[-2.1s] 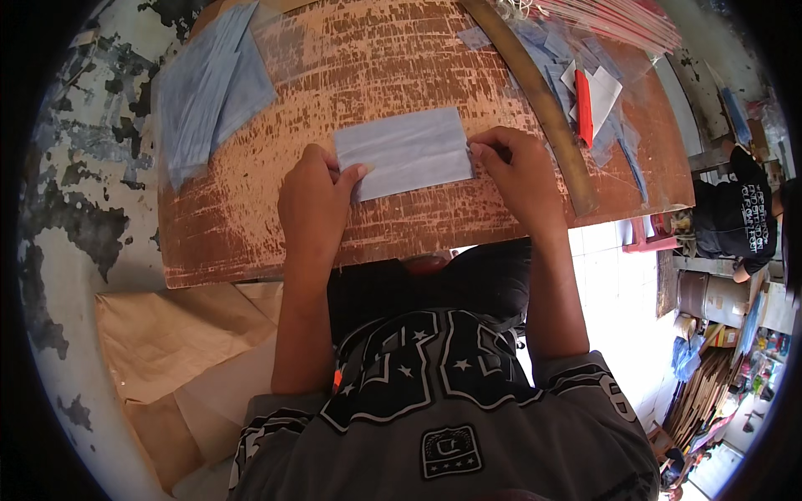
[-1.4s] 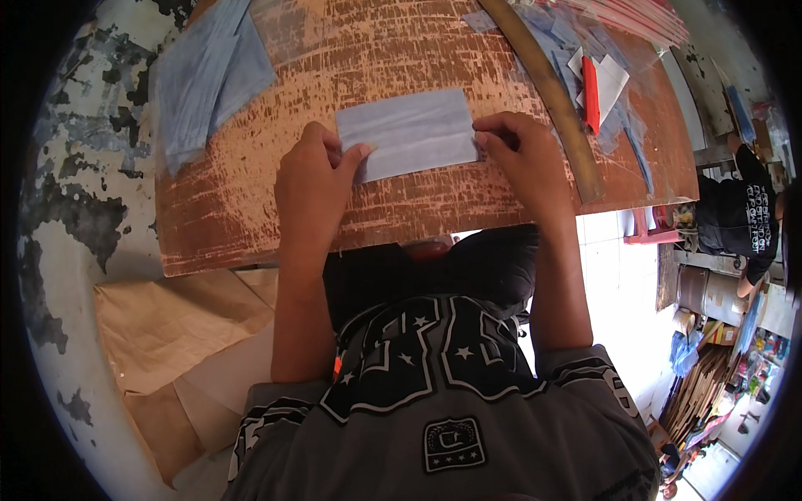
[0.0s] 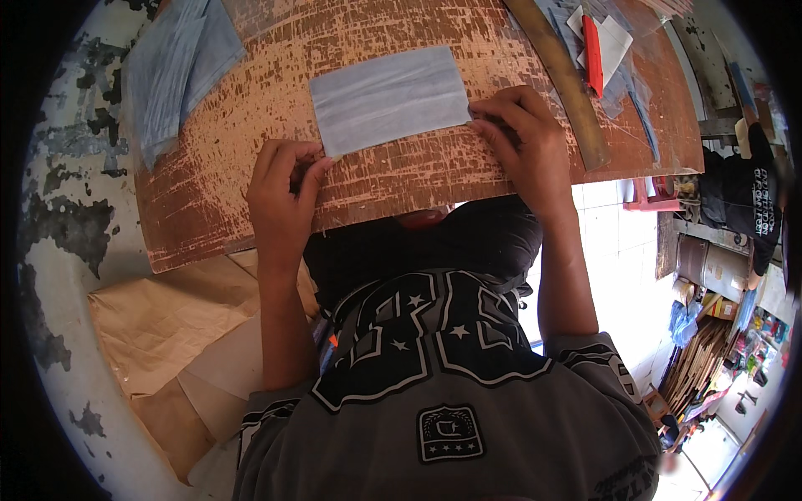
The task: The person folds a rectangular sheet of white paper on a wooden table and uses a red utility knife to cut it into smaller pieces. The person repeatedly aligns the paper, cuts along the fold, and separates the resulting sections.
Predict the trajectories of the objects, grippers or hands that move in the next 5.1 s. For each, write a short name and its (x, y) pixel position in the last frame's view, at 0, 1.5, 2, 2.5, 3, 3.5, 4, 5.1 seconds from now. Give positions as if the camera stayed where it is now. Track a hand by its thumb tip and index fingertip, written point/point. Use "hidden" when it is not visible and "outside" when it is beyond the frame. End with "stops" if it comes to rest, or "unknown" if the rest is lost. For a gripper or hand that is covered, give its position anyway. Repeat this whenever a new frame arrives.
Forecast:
T-shaped white and red card template: (608, 44) (608, 44) (623, 42) (676, 40) (582, 178) (572, 186) (569, 190) (539, 212)
left hand: (326, 160)/(318, 150) (319, 160)/(301, 122) (328, 160)/(308, 119) (310, 158)/(294, 121) (304, 166)/(290, 127) (304, 165)/(287, 130) (307, 166)/(295, 131) (340, 181)/(341, 149)
right hand: (478, 125)/(481, 108) (631, 45)/(634, 43) (638, 26)/(647, 28) (715, 33)/(722, 39) (549, 97)/(501, 77) (521, 113)/(479, 108) (517, 112)/(477, 109) (491, 146)/(477, 119)

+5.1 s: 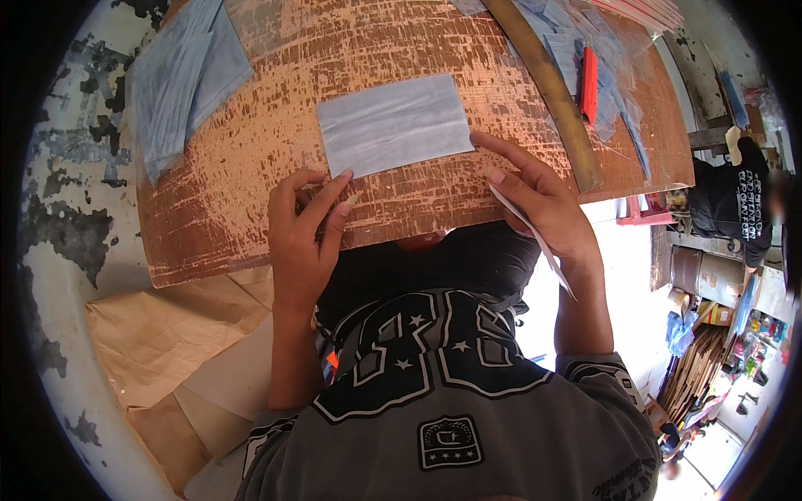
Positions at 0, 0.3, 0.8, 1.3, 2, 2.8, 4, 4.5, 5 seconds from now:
T-shaped white and red card template: (536, 235) (537, 235) (506, 259) (438, 208) (510, 108) (403, 115) (392, 122) stops
left hand: (345, 205)/(346, 174) (343, 205)/(344, 176) (363, 214)/(362, 182) (346, 194)/(344, 181) (325, 129)/(315, 99) (319, 130)/(317, 119) (325, 136)/(316, 114) (326, 139)/(325, 118) (327, 141)/(327, 119)
right hand: (490, 172)/(476, 146) (490, 171)/(477, 146) (489, 193)/(488, 147) (489, 180)/(487, 156) (547, 98)/(536, 89) (452, 74)/(459, 58) (457, 99)/(463, 83) (456, 102)/(460, 84) (457, 101)/(455, 75)

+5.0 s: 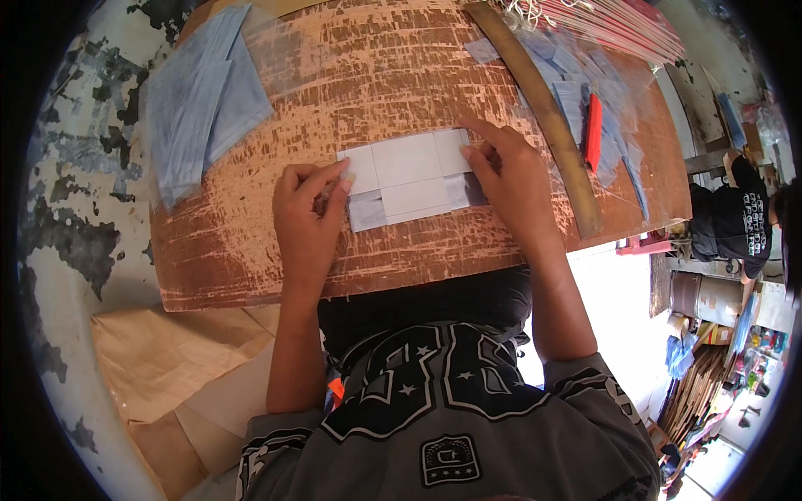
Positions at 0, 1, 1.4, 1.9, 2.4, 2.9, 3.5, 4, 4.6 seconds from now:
left hand: (345, 186)/(346, 164) (347, 184)/(347, 161) (350, 182)/(345, 163) (379, 192)/(348, 167) (380, 193)/(356, 154) (392, 208)/(400, 181) (416, 215)/(400, 177) (413, 215)/(398, 177) (421, 214)/(405, 176)
right hand: (470, 151)/(468, 125) (473, 149)/(465, 126) (469, 148)/(465, 128) (460, 150)/(465, 126) (458, 150)/(465, 127) (457, 151)/(463, 128) (458, 151)/(462, 130) (493, 141)/(485, 117) (432, 119)/(427, 113)

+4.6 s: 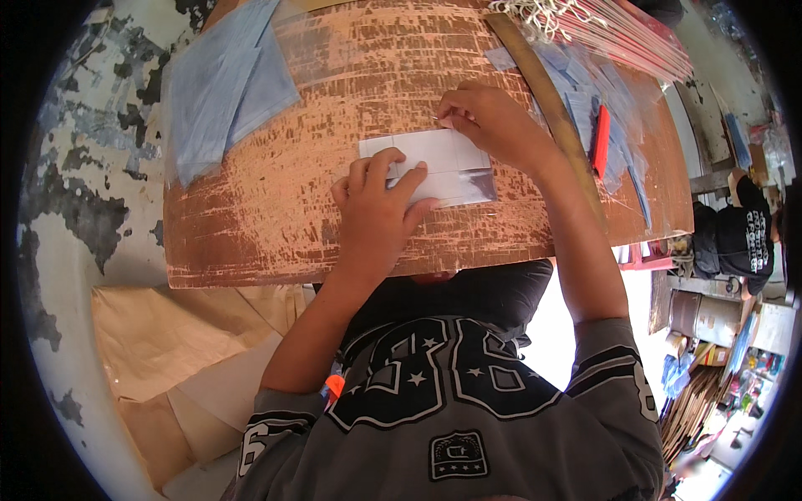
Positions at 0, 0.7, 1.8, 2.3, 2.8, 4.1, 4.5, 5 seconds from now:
left hand: (435, 208)/(422, 171) (440, 207)/(427, 171) (433, 207)/(419, 171) (429, 208)/(417, 173) (428, 207)/(415, 172) (373, 167)/(363, 145) stops
right hand: (450, 119)/(446, 113) (432, 122)/(438, 116) (431, 120)/(434, 118) (584, 52)/(583, 49) (484, 156)/(477, 134) (484, 166)/(479, 139) stops

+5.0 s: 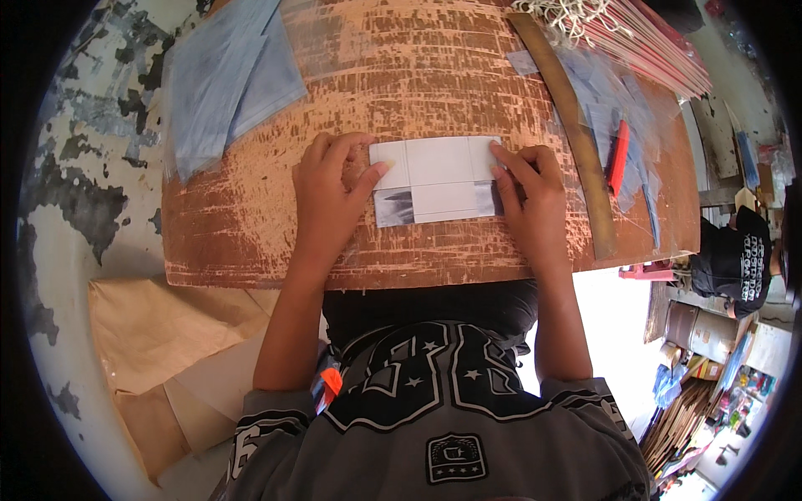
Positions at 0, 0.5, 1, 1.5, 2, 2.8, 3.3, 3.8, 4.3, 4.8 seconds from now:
red utility knife: (619, 157) (619, 157) (619, 157) (619, 157) (619, 157) (619, 157) (621, 143) (648, 150) (620, 181) (582, 184)
left hand: (381, 168)/(368, 142) (386, 169)/(382, 159) (383, 169)/(379, 161) (409, 177)/(387, 160) (446, 194)/(458, 175) (449, 207)/(461, 175) (451, 205)/(471, 170) stops
right hand: (499, 173)/(498, 149) (498, 173)/(500, 150) (457, 192)/(496, 152) (454, 196)/(495, 149) (453, 196)/(493, 150) (616, 151)/(637, 146) (621, 149)/(627, 142) (658, 157)/(639, 134) (639, 194)/(608, 156) (607, 184)/(578, 169)

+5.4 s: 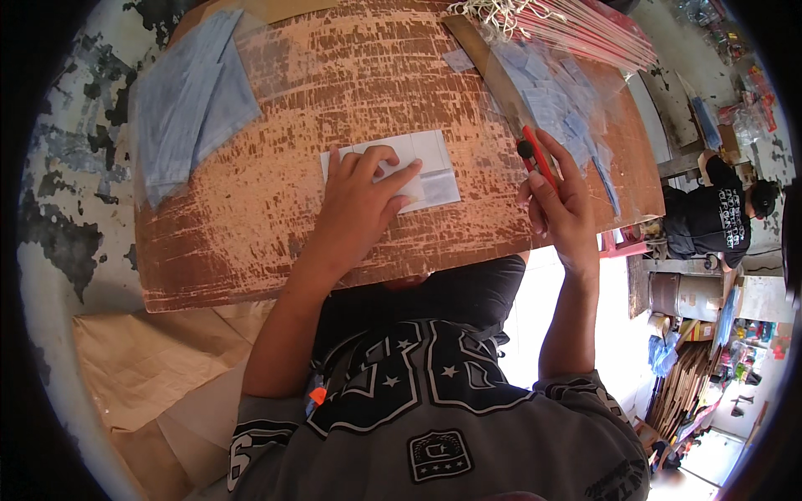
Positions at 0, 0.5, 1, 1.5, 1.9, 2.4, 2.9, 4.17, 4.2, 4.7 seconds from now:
red utility knife: (538, 159) (548, 162) (561, 146) (588, 151) (599, 147) (606, 167) (522, 220) (456, 236) (456, 237) (471, 232)
right hand: (532, 177)/(535, 138) (537, 178)/(541, 156) (572, 162)/(551, 159) (591, 168)/(572, 152) (594, 167)/(582, 165) (622, 176)/(605, 167) (534, 219)/(526, 199) (461, 238)/(462, 216) (460, 238)/(461, 216) (480, 236)/(486, 214)

